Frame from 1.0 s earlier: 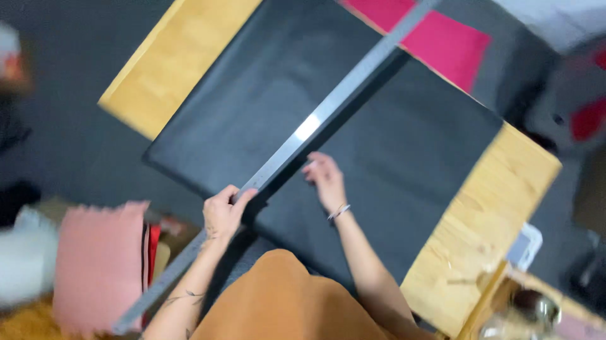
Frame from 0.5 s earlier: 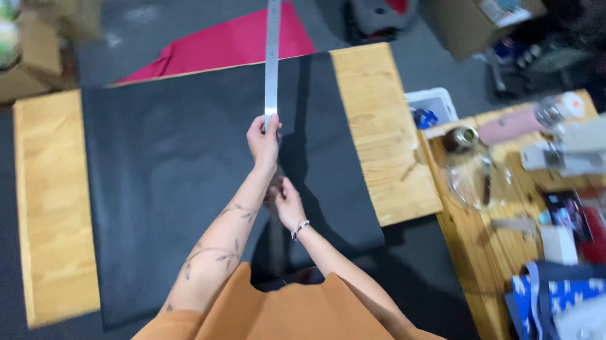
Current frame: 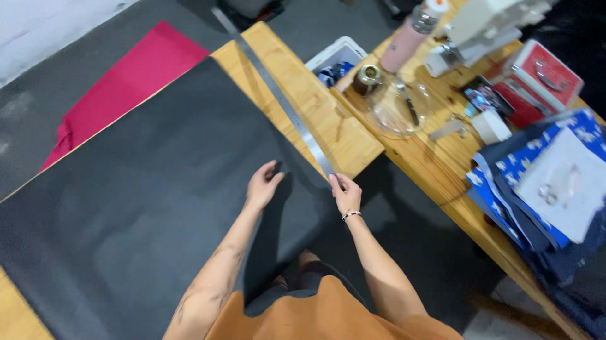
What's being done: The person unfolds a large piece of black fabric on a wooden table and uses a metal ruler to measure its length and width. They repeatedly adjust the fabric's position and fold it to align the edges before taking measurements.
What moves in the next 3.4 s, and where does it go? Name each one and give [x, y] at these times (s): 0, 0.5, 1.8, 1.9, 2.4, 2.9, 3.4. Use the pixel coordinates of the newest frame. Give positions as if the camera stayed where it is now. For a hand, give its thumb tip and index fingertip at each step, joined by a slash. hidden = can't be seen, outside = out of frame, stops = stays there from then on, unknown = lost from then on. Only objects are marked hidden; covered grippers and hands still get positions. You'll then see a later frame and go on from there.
long metal ruler: [301, 130] [310, 124] [316, 141] stops
large black fabric: [161, 208] [161, 208] [133, 240] [123, 242] [128, 239] [121, 243] [139, 220]
left hand: [283, 174]/[276, 162] [182, 257]/[168, 248] [238, 220]/[231, 215] [233, 222]/[226, 218] [229, 249]/[228, 246] [225, 253]/[223, 253] [211, 257]/[204, 264]
right hand: [330, 176]/[332, 175] [355, 177]/[358, 195] [253, 232]/[250, 240] [239, 252]/[239, 256] [228, 257]/[241, 255] [229, 258]/[238, 257] [235, 253]/[235, 251]

